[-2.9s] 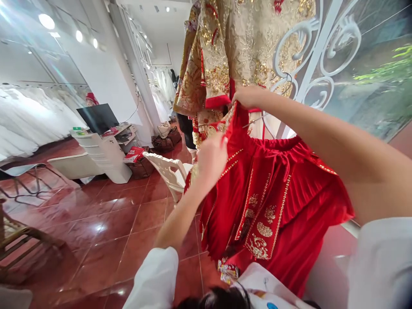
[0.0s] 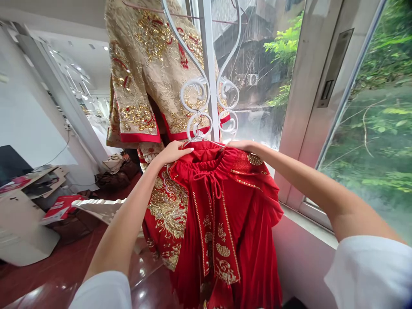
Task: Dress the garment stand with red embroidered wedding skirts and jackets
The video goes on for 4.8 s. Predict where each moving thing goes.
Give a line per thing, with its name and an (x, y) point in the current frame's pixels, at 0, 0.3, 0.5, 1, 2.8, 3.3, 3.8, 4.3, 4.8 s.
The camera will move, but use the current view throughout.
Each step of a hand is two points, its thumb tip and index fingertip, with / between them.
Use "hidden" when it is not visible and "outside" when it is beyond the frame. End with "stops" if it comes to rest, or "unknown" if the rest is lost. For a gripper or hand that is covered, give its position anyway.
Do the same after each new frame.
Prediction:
red jacket with gold embroidery: (169, 206) (170, 209) (172, 205) (171, 207) (211, 176) (223, 184) (219, 189) (221, 193) (221, 195)
left hand: (193, 151)/(188, 156) (194, 150)/(182, 156) (194, 149)/(183, 156) (210, 147)/(206, 145) (230, 154)/(223, 157) unknown

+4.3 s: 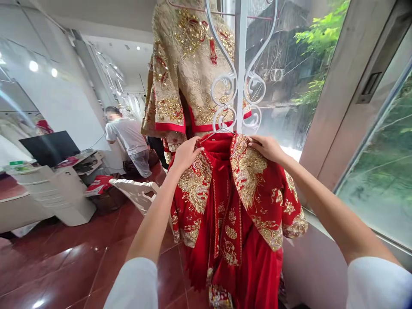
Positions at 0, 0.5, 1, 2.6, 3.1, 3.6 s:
left hand: (203, 146)/(200, 138) (200, 145)/(197, 149) (201, 138)/(199, 146) (221, 183)/(229, 184) (221, 206)/(223, 208) (230, 191)/(227, 192)
right hand: (248, 142)/(245, 140) (248, 145)/(246, 140) (247, 136)/(250, 142) (218, 186)/(222, 194) (239, 198)/(239, 200) (242, 199)/(247, 197)

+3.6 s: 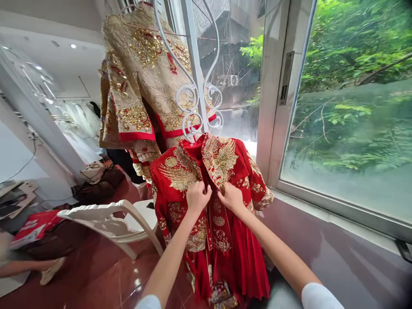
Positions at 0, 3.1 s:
left hand: (208, 186)/(206, 187) (185, 136)/(185, 141)
right hand: (219, 190)/(223, 187) (199, 135)/(203, 138)

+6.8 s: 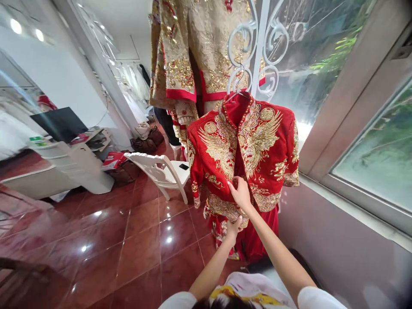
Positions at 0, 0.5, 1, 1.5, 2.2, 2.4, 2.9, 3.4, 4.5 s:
red jacket with gold embroidery: (239, 156) (237, 158) (233, 159) (234, 156) (231, 155) (231, 154) stops
right hand: (231, 179)/(233, 177) (230, 182)/(230, 180) (236, 181)/(236, 181) (235, 186)/(234, 186) (264, 205)/(270, 202) (259, 205)/(263, 203) (259, 209)/(261, 203) (249, 213)/(252, 209) (250, 215)/(253, 209)

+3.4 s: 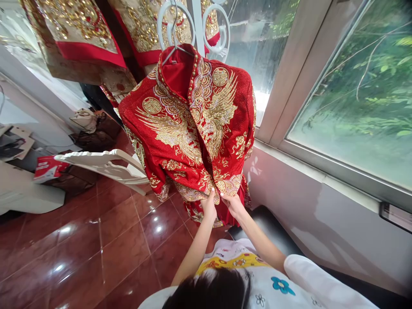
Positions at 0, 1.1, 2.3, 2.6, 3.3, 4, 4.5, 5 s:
left hand: (214, 188)/(208, 185) (214, 190)/(208, 187) (216, 191)/(210, 188) (217, 193)/(213, 192) (215, 194)/(210, 191) (220, 192)/(214, 187) (219, 193)/(215, 191) unknown
right hand: (220, 194)/(223, 188) (221, 196)/(224, 189) (219, 193)/(223, 189) (219, 192)/(223, 188) (218, 199)/(219, 207) (220, 189)/(224, 194) (216, 191)/(218, 196) (209, 181)/(209, 188)

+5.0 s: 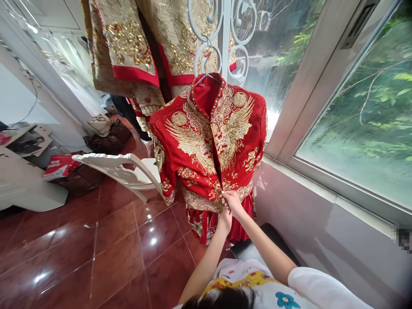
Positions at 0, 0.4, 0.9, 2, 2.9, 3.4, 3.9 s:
red jacket with gold embroidery: (211, 146) (211, 149) (212, 151) (213, 154) (211, 151) (213, 154) (220, 150)
right hand: (221, 191)/(220, 197) (212, 155)/(213, 158) (206, 117)/(206, 118) (263, 95)/(255, 104) (251, 105)/(251, 107) (209, 135)/(213, 141) unknown

